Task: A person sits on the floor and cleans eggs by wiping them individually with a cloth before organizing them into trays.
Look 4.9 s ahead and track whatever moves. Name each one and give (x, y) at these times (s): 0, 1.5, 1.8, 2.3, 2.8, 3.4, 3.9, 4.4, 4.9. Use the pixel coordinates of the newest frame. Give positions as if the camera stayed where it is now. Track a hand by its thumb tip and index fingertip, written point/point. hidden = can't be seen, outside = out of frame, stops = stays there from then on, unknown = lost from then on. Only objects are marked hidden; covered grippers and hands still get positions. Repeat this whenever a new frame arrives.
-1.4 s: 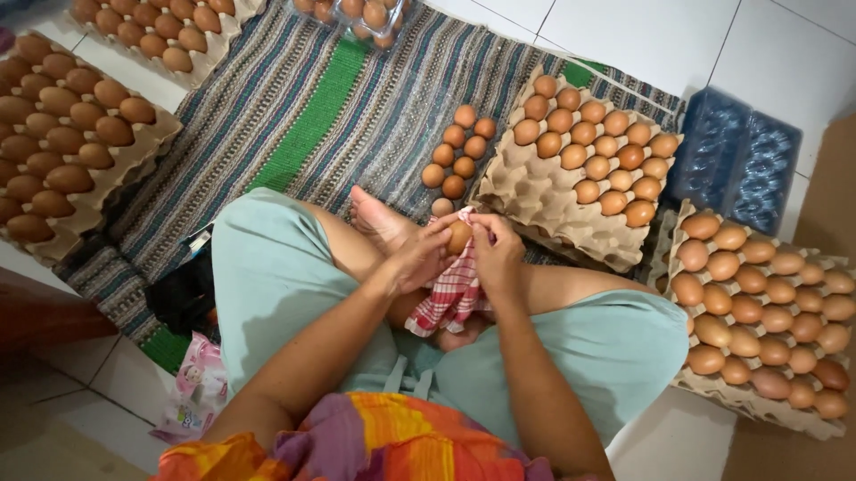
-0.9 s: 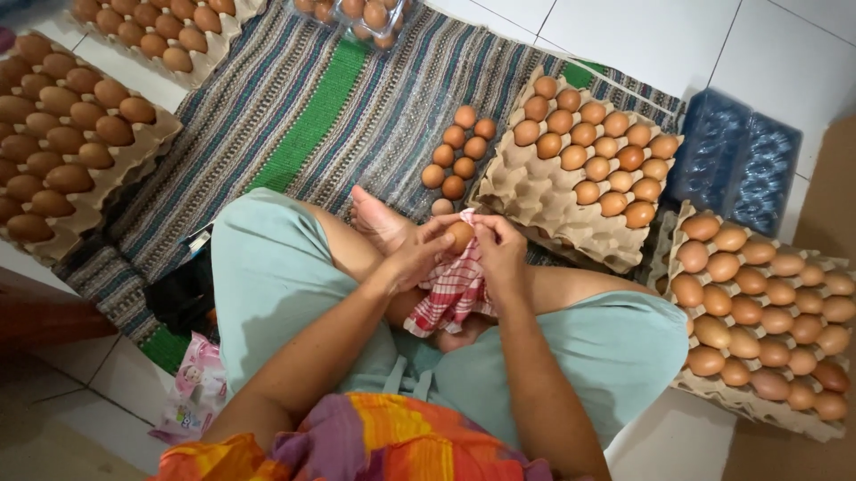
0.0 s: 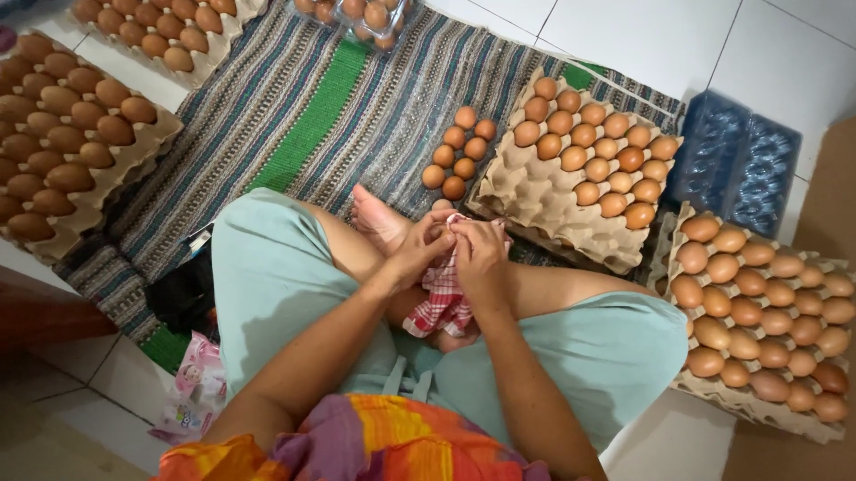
left hand: (455, 235)/(454, 210) (457, 228)/(464, 206) (455, 226)/(459, 208) (453, 221)/(455, 216) stops
right hand: (458, 231)/(450, 229) (480, 227)/(472, 218) (453, 230)/(445, 226) (457, 229)/(448, 224) (473, 229)/(466, 220) (467, 227)/(462, 220) (474, 227)/(468, 218) (458, 228)/(452, 224) (459, 228)/(452, 225)

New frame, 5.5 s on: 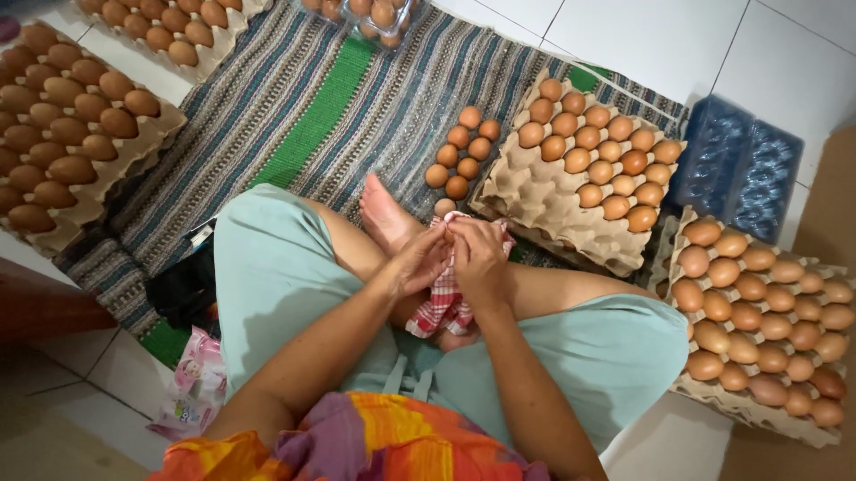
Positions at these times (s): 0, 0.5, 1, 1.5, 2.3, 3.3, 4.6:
red and white checked cloth: (443, 299) (444, 295) (449, 291) (446, 293) (447, 295) (453, 279) (446, 278)
brown egg: (455, 234) (456, 235) (459, 233) (456, 235) (455, 235) (422, 187) (410, 188)
open clear plastic carton with eggs: (443, 154) (443, 154) (443, 154) (443, 154) (443, 154) (443, 154) (419, 150)
left hand: (447, 223)/(452, 227) (451, 223)/(456, 219) (453, 223)/(461, 215) (452, 222)/(460, 212) (450, 224)/(455, 214) (432, 201)/(424, 174) (356, 130)/(357, 129)
right hand: (456, 231)/(447, 226) (466, 227)/(459, 222) (483, 224)/(476, 216) (472, 225)/(465, 219) (471, 226)/(465, 219) (486, 235)/(480, 225) (436, 228)/(425, 220)

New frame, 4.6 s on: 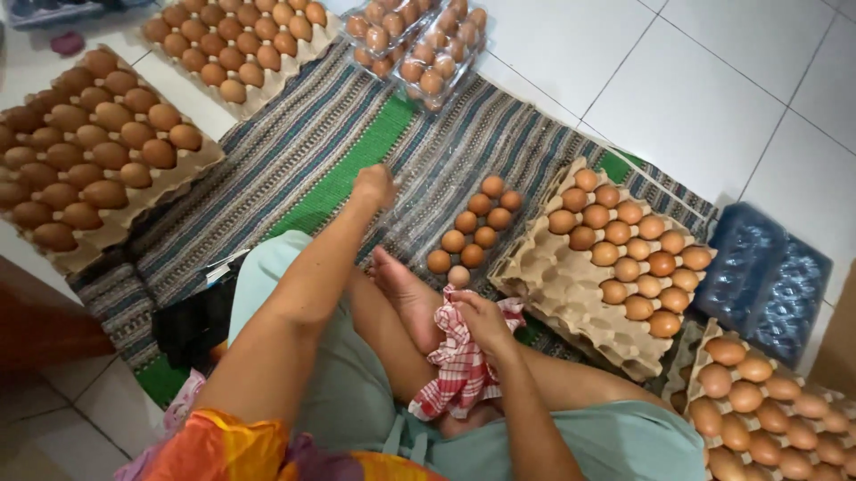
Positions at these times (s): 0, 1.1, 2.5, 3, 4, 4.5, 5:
red and white checked cloth: (461, 358) (415, 265) (417, 276) (383, 237) (392, 245) (405, 266) (480, 295)
brown egg: (439, 261) (367, 167) (391, 142) (321, 85) (312, 69) (344, 58) (344, 58)
open clear plastic carton with eggs: (451, 218) (319, 154) (354, 172) (304, 130) (295, 118) (326, 105) (326, 105)
left hand: (391, 187)/(392, 185) (316, 202)/(319, 205) (287, 162)/(288, 167) (233, 153)/(238, 154) (279, 162)/(257, 155) (297, 167)/(274, 167) (364, 158)/(346, 140)
right hand: (458, 305)/(449, 294) (377, 200)/(376, 197) (382, 209)/(388, 223) (349, 146)/(351, 157) (353, 183)/(357, 189) (387, 220)/(381, 223) (509, 252)/(502, 239)

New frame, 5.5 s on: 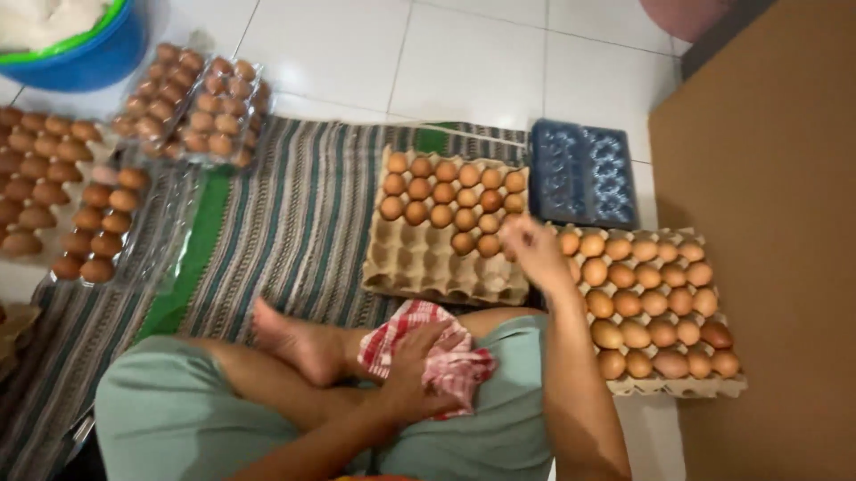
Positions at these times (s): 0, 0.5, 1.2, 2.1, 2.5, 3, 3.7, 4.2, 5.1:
red and white checked cloth: (431, 350) (437, 386) (431, 382) stops
stack of bluish plastic egg cartons: (583, 175) (600, 201) (625, 187) (535, 227) (457, 295) (427, 330) (422, 326) (415, 343) (331, 346)
left hand: (464, 404)/(460, 339) (474, 407)/(456, 357) (477, 339)/(488, 321) (549, 246)/(472, 213) (452, 339)/(411, 274) (410, 406)/(373, 300) (424, 385)/(378, 298) (426, 416)/(381, 304) (306, 397)/(281, 327)
right hand: (506, 227)/(502, 237) (555, 227)/(568, 212) (606, 201)/(626, 194) (543, 332)/(555, 284) (461, 385)/(457, 364) (440, 443)/(436, 424) (427, 435)/(423, 432) (420, 438)/(421, 437) (557, 331)/(543, 339)

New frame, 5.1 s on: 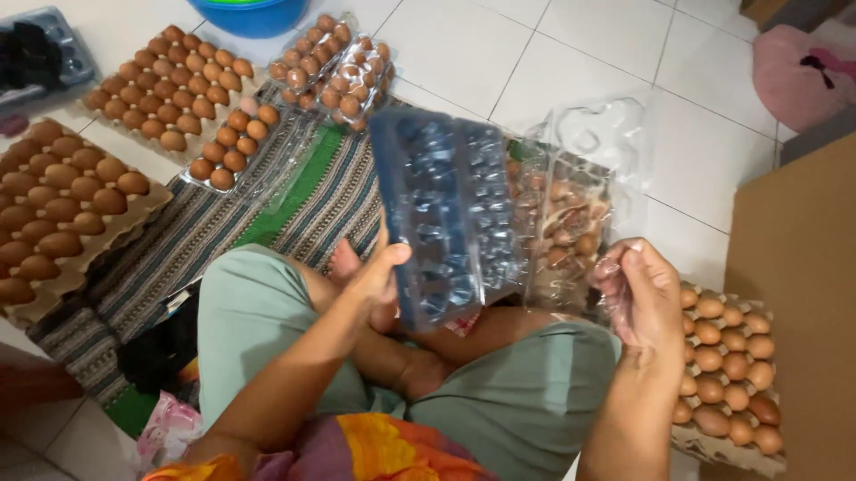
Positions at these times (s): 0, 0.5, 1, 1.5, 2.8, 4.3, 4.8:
red and white checked cloth: (463, 322) (463, 322) (463, 322) (463, 322) (463, 322) (453, 293) (473, 298)
stack of bluish plastic egg cartons: (444, 214) (292, 198) (201, 188) (199, 188) (434, 205) (651, 213) (651, 213)
empty clear plastic egg carton: (586, 207) (492, 144) (386, 176) (393, 190) hidden (397, 209) (397, 209)
left hand: (412, 247)/(397, 196) (247, 237)/(276, 219) (148, 215)/(185, 185) (150, 207)/(185, 185) (338, 188)/(393, 195) (447, 324)/(450, 304) (487, 278)/(491, 277)
right hand: (632, 252)/(614, 259) (529, 205)/(529, 200) (380, 192)/(383, 179) (381, 245)/(385, 220) (494, 253)/(502, 220) (670, 216)/(668, 218) (484, 304)/(489, 265)

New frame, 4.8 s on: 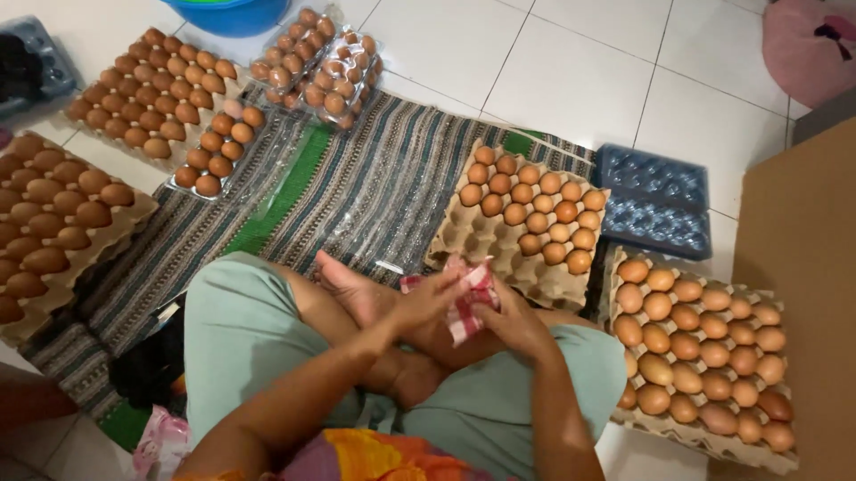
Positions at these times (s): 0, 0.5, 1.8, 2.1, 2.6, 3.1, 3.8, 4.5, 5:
red and white checked cloth: (463, 299) (529, 337) (482, 311) (417, 296) (407, 299) (404, 299) (404, 299) (419, 299) (410, 298)
brown egg: (530, 244) (534, 244) (438, 266) (398, 286) (387, 298) stops
left hand: (469, 283)/(475, 280) (536, 260)/(538, 249) (438, 268)/(442, 250) (388, 281)/(396, 269) (377, 287)/(382, 287) (378, 287)/(382, 285) (380, 287)/(387, 279) (380, 286)/(380, 283) (385, 288)/(389, 280)
right hand: (466, 310)/(473, 268) (571, 352)/(565, 312) (544, 262)/(529, 262) (420, 255)/(422, 239) (382, 282)/(386, 283) (384, 282)/(387, 282) (390, 280)/(388, 280) (366, 297)/(364, 297) (387, 287)/(384, 285)

